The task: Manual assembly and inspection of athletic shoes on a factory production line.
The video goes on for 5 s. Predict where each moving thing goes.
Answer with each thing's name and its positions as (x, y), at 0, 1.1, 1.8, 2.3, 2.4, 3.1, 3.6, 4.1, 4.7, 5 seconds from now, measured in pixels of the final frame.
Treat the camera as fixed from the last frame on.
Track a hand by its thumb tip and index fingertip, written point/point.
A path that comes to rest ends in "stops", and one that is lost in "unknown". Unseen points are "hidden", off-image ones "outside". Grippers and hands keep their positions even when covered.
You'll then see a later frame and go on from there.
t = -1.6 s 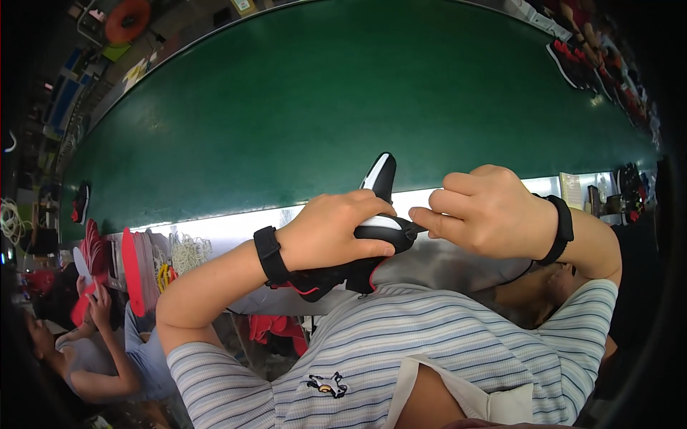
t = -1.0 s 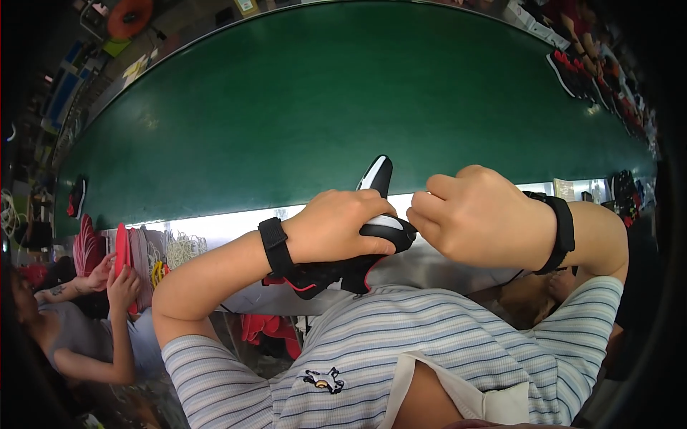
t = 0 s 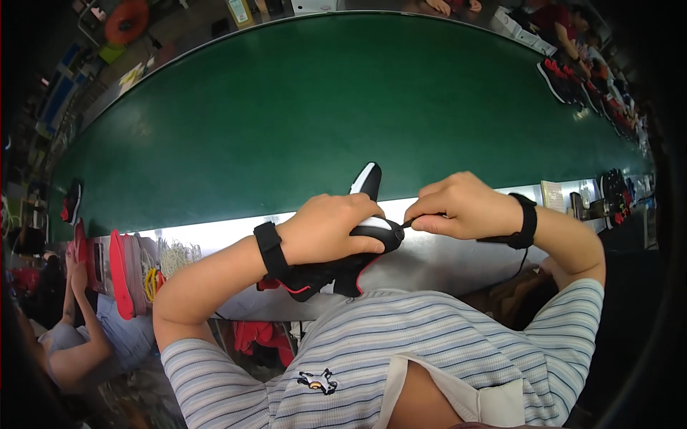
black and red sneaker: (335, 255) (357, 255) (358, 259) (357, 259) (357, 260) (342, 260) (353, 255) (358, 255) (355, 253) (352, 254)
black thread snips: (409, 223) (391, 223) (395, 223) (396, 221) (408, 231) (396, 223) (441, 162) (422, 210) (413, 205) (408, 201)
left hand: (376, 249)/(380, 218) (373, 236)/(350, 206) (379, 240)/(365, 205) (380, 238)/(362, 204) (378, 236)/(361, 202) (373, 229)/(385, 192) (375, 233)/(382, 193) (372, 235)/(372, 196) stops
right hand: (422, 228)/(416, 222) (398, 241)/(405, 216) (401, 230)/(404, 212) (404, 236)/(410, 215) (399, 238)/(409, 214) (419, 212)/(425, 213) (424, 170)/(438, 159) (415, 221)/(429, 200) (412, 214)/(426, 201) (415, 209)/(426, 198)

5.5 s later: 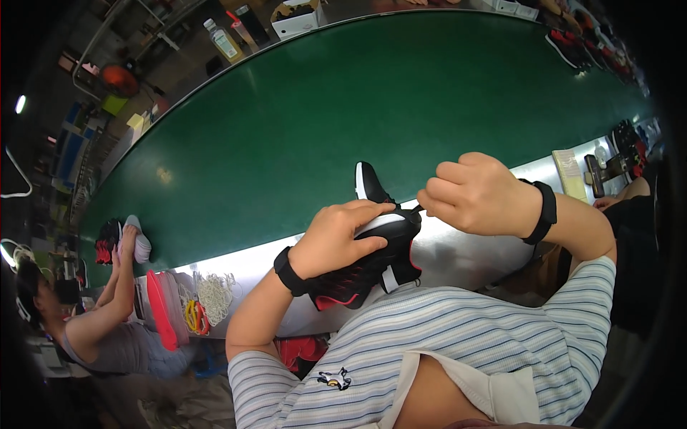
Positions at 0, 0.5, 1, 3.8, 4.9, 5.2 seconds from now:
black and red sneaker: (360, 263) (359, 262) (359, 264) (368, 264) stops
black thread snips: (416, 209) hidden hidden (418, 206) (413, 192) (405, 198)
left hand: (380, 243)/(392, 207) (385, 242)/(400, 206) (386, 242)/(400, 207) (378, 237)/(378, 203) stops
right hand: (444, 204)/(445, 200) (445, 211)/(449, 205) (444, 211)/(443, 203) (421, 216)/(428, 202) (398, 216)/(405, 193) (411, 204)/(406, 193)

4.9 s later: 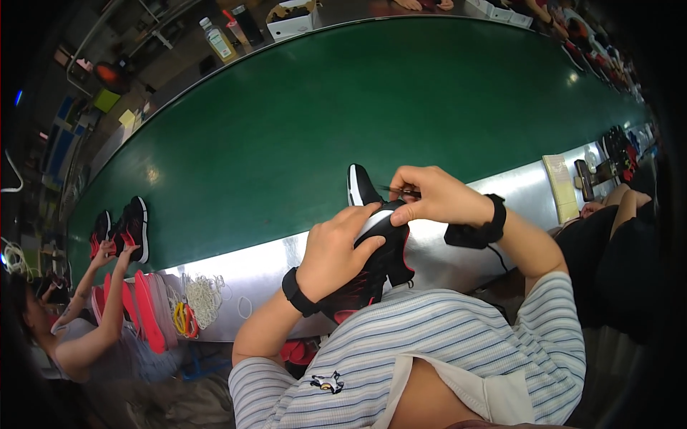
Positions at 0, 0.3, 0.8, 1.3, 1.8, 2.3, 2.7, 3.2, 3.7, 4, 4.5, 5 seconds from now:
black and red sneaker: (367, 268) (360, 267) (346, 246) (387, 179) (404, 199) (402, 204) (404, 206) (399, 214) (399, 215) (409, 209) (413, 213) (433, 213)
black and red sneaker: (366, 193) (366, 193) (366, 193) (366, 193) (366, 193) (366, 193) (366, 193) (366, 193) (366, 193) (366, 193) (366, 193) (377, 227)
black thread snips: (406, 193) (401, 198) (453, 194) (465, 197) (477, 199) (488, 202) stops
left hand: (377, 241)/(375, 207) (378, 237)/(374, 206) (340, 227)/(332, 193) (353, 173)/(334, 136) (346, 179)/(333, 162) (330, 168)/(331, 166) (325, 166)/(325, 164) (320, 161)/(326, 174) (360, 172)/(368, 152) (364, 171)/(372, 147) (365, 165)/(370, 155) (392, 241)/(346, 198)
right hand: (391, 216)/(398, 194) (404, 205)/(399, 194) (453, 199)/(458, 189) (437, 227)/(391, 130) (426, 226)/(403, 155) (411, 222)/(415, 157) (407, 221)/(417, 158) (424, 222)/(398, 186) (417, 231)/(402, 181) (412, 233)/(410, 173) (411, 230)/(408, 184) (439, 224)/(445, 206)

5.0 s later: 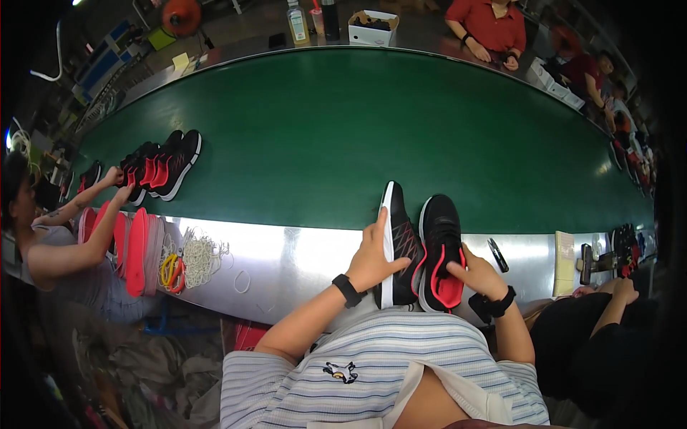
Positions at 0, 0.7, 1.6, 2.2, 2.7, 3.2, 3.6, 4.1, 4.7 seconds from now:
black and red sneaker: (440, 253) (466, 245) (432, 90) stops
black and red sneaker: (397, 247) (417, 224) (468, 94) stops
black and red sneaker: (161, 163) (161, 163) (167, 167) (276, 162) (352, 164) (363, 167) (374, 162) stops
black and red sneaker: (178, 165) (178, 165) (187, 170) (316, 134) (393, 168) (407, 160) (412, 164) (417, 162) (424, 157)
left hand: (406, 264)/(377, 211) (366, 244)/(370, 225) (173, 185)/(165, 167) (311, 164)/(304, 156) (354, 208)/(367, 194) (379, 134)/(377, 134) (401, 168)/(397, 160) (411, 146)/(404, 142) (421, 159)/(425, 152)
right hand: (452, 262)/(460, 247) (438, 254)/(439, 247) (448, 198)/(439, 195) (391, 219)/(385, 217) (385, 141)/(396, 128) (413, 159)/(414, 150) (415, 175)/(416, 168) (409, 190)/(409, 192) (411, 188)/(414, 178)

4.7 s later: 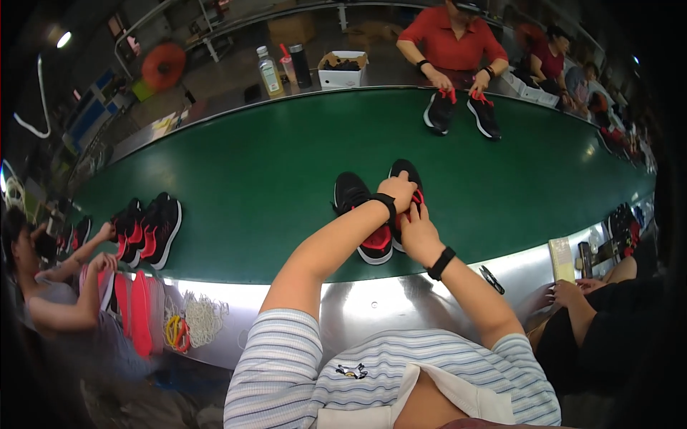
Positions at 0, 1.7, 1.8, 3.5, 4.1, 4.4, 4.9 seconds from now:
black and red sneaker: (362, 218) (393, 220) (387, 221) (438, 205) (438, 205) (438, 205) hidden
black and red sneaker: (408, 204) (432, 209) (432, 209) (432, 209) (432, 209) (432, 209) hidden
black and red sneaker: (163, 231) (163, 231) (163, 231) (220, 234) (311, 248) (311, 251) (329, 249)
left hand: (408, 199)/(411, 190) (391, 198)/(393, 193) (396, 202)/(398, 197) (263, 229)/(262, 219) (375, 300)/(378, 290) (334, 289)/(335, 285) (360, 234)/(349, 216)
right hand: (402, 229)/(403, 219) (390, 220)/(389, 219) (385, 218)/(383, 215) (413, 283)/(405, 264) (326, 231)/(315, 209) (333, 213)/(324, 210) (373, 233)/(372, 230)

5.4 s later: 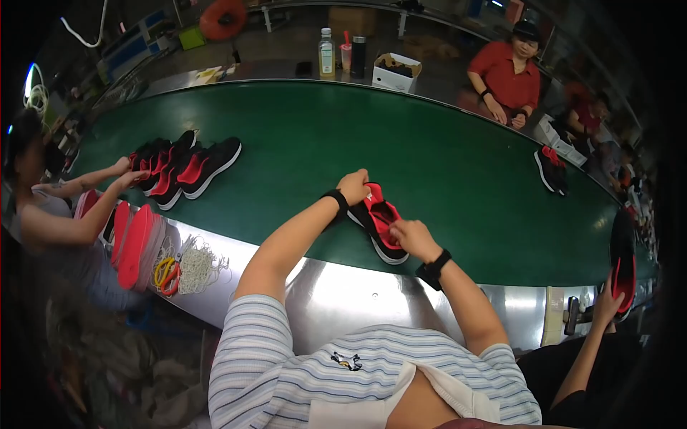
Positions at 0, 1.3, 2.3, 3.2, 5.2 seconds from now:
black and red sneaker: (376, 223) (395, 222) (397, 261) (394, 270) (464, 215)
black and red sneaker: (210, 167) (210, 167) (210, 167) (210, 167) (380, 217)
left hand: (367, 189)/(366, 186) (409, 209)/(411, 204) (375, 252)/(376, 224) (345, 227)/(380, 233) (389, 195)/(387, 191)
right hand: (390, 230)/(393, 232) (401, 255)/(407, 247) (416, 322)/(421, 307) (412, 331)/(424, 320) (386, 223)/(385, 221)

